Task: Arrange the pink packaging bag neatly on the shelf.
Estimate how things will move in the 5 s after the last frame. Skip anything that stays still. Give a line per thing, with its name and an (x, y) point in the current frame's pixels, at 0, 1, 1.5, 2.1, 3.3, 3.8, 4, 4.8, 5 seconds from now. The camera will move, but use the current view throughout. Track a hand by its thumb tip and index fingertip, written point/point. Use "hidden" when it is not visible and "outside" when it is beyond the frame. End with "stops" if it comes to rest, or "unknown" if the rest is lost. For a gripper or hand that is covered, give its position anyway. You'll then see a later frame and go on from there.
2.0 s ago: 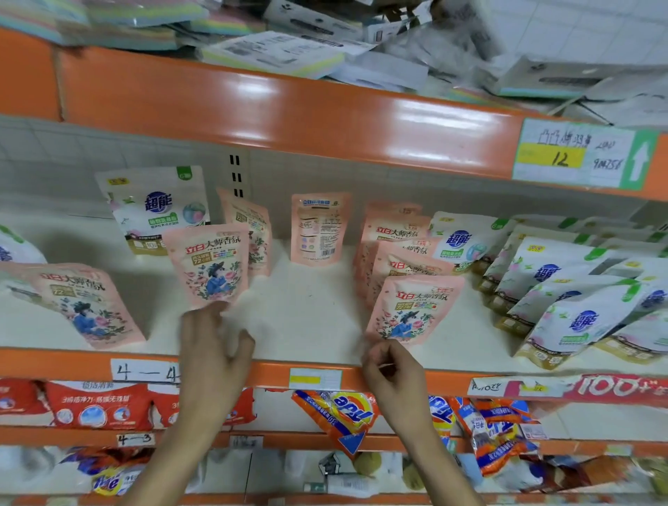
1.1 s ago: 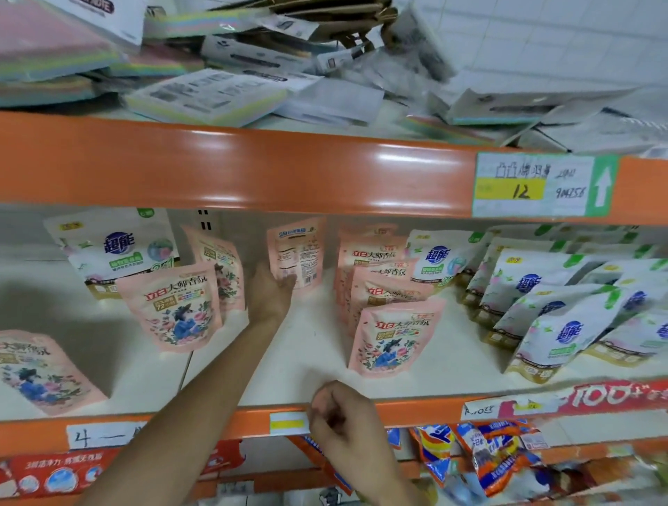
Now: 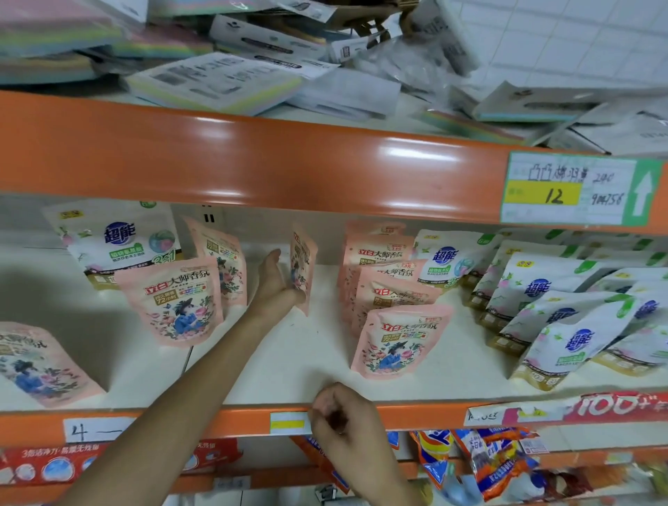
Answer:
pink packaging bag: (303, 267) (311, 251) (305, 250) (292, 234) stops
pink packaging bag: (222, 260) (222, 260) (222, 260) (222, 260) (258, 278) (274, 278) (278, 278) (281, 271) (280, 270)
left hand: (303, 297)/(281, 254) (291, 269)/(287, 265) (275, 269)/(279, 263) (281, 304)/(278, 289) (232, 362)/(235, 359) (278, 310)/(266, 278) (271, 300)/(264, 282) (286, 290)/(280, 287) (289, 289)/(281, 286)
right hand: (314, 414)/(313, 417) (314, 412)/(313, 417) (313, 412)/(313, 417) (300, 386)/(295, 381) (299, 281)/(292, 286) (319, 281)/(314, 282) (307, 286)/(310, 277) (304, 314)/(321, 276) (306, 314)/(319, 278)

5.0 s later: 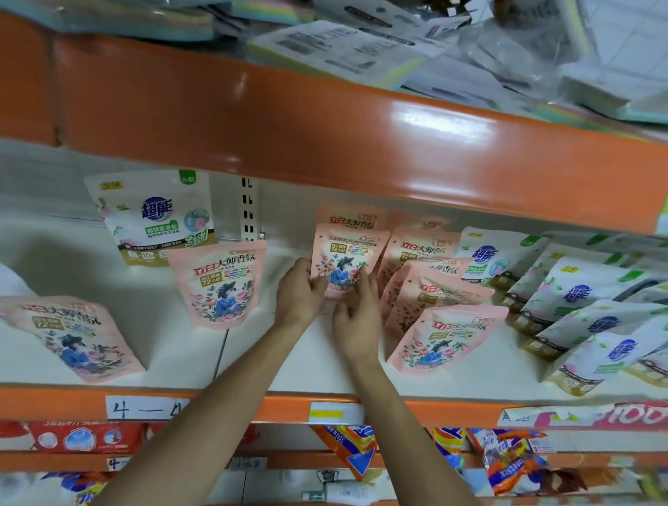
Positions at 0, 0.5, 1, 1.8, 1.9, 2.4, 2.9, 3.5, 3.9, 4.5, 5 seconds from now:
pink packaging bag: (220, 284) (220, 284) (220, 279) (302, 287) (318, 286) (343, 276) (349, 273) stops
pink packaging bag: (75, 337) (75, 337) (75, 337) (75, 337) (75, 337) (75, 337) (75, 337) (75, 337) (75, 337) (64, 329) (155, 334)
left hand: (325, 278)/(317, 274) (303, 300)/(301, 288) (170, 316)/(155, 299) (292, 305)/(284, 296) (306, 305)/(298, 296) (327, 301)/(319, 294) (333, 297)/(325, 287) (273, 306)/(267, 302) (107, 327)/(111, 324) outside (124, 354)/(120, 332)
right hand: (345, 305)/(357, 269) (338, 314)/(334, 292) (246, 291)/(253, 279) (330, 292)/(330, 298) (340, 294)/(343, 297) (344, 306)/(368, 273) (341, 310)/(372, 272) (279, 341)/(292, 300) (108, 368)/(103, 329) (110, 341)/(103, 342) (199, 341)/(194, 350)

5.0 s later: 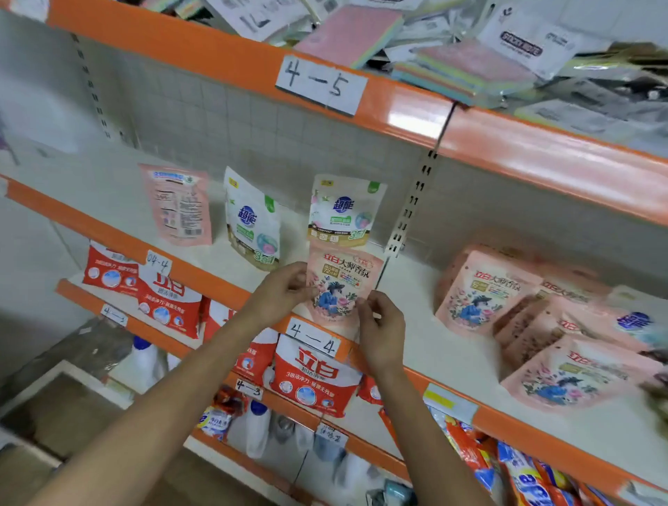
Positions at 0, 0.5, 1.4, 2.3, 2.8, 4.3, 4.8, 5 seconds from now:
pink packaging bag: (340, 285) (442, 316) (478, 316) (475, 304) stops
pink packaging bag: (179, 206) (179, 206) (179, 206) (179, 206) (179, 206) (183, 207) (333, 291) (414, 325)
left hand: (318, 291)/(320, 276) (424, 320)/(422, 313) (459, 317)/(453, 304) (226, 340)/(216, 332) (153, 243)/(153, 238) (190, 222)/(195, 230) (311, 281)/(308, 279) (405, 346)/(406, 330)
right hand: (364, 301)/(358, 306) (472, 334)/(466, 333) (472, 351)/(503, 325) (303, 350)/(299, 326) (197, 260)/(212, 236) (195, 242)/(186, 223) (355, 318)/(345, 310) (443, 358)/(430, 351)

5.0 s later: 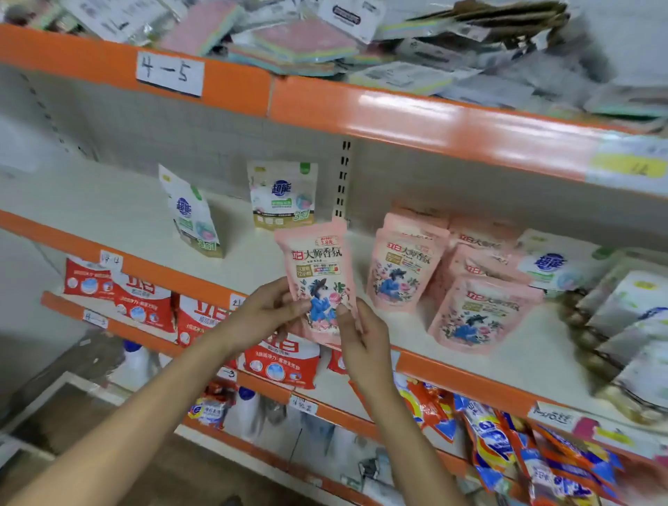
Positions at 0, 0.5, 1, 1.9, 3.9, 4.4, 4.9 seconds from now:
pink packaging bag: (319, 282) (385, 304) (397, 292) stops
left hand: (310, 301)/(316, 288) (369, 307)/(371, 298) (380, 296)/(379, 292) (359, 259)/(358, 245) unknown
right hand: (340, 306)/(328, 301) (409, 319)/(403, 334) (410, 304)/(408, 307) (541, 344)/(545, 329) (517, 294)/(509, 283) (514, 283)/(506, 269) (528, 311)/(522, 293)

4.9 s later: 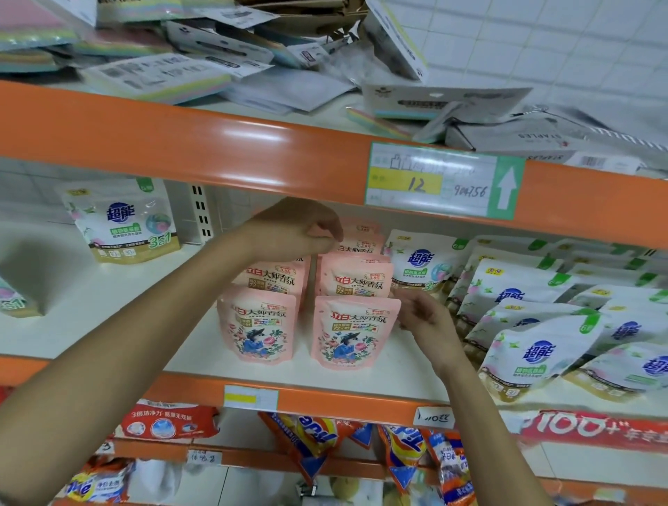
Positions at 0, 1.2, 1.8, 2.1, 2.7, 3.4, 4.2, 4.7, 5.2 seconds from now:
pink packaging bag: (258, 324) (264, 316) stops
pink packaging bag: (352, 332) (354, 327) (351, 317) (351, 315) (348, 316) (349, 317) (355, 324) (348, 326) (346, 327)
left hand: (328, 235)/(338, 227) (262, 350)/(255, 320) (262, 344)/(257, 315) (261, 346)/(258, 317) (262, 341)/(256, 316) (262, 344)/(249, 318) (256, 344)/(243, 322) stops
right hand: (399, 314)/(391, 298) (348, 358)/(353, 336) (345, 350)/(353, 330) (352, 348)/(373, 322) (349, 346)/(362, 325) (371, 344)/(366, 338) (379, 352)/(372, 358) (372, 351)/(364, 351) (366, 363)/(375, 358)

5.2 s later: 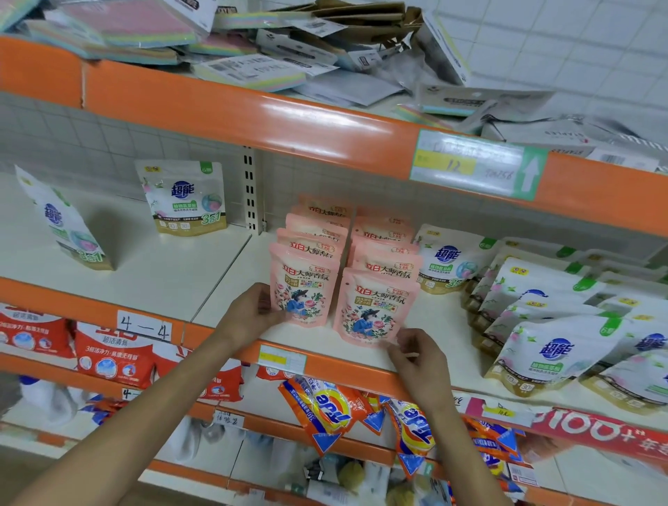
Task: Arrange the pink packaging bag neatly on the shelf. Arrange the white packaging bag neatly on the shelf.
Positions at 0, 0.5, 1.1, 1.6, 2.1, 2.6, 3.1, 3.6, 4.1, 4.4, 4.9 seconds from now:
white packaging bag: (63, 221) (63, 221) (63, 221) (59, 217) (80, 225) (105, 251) (338, 375) (509, 386) (461, 342) (460, 328) (447, 312)
left hand: (291, 312)/(279, 295) (242, 300)/(233, 289) (56, 270)/(60, 270) (31, 249)/(22, 230) (50, 245)/(53, 231) (71, 273)/(82, 258) (292, 402)/(296, 395) (409, 393)/(411, 376) (400, 375)/(403, 364) (394, 371)/(397, 364) (393, 361)/(400, 354)
right hand: (388, 342)/(396, 339) (300, 377)/(293, 350) (127, 294)/(128, 278) (73, 240)/(84, 237) (104, 242)/(105, 242) (138, 267)/(139, 272) (381, 408)/(375, 397) (550, 421)/(536, 423) (501, 368)/(492, 379) (491, 356)/(485, 366) (443, 331)/(470, 330)

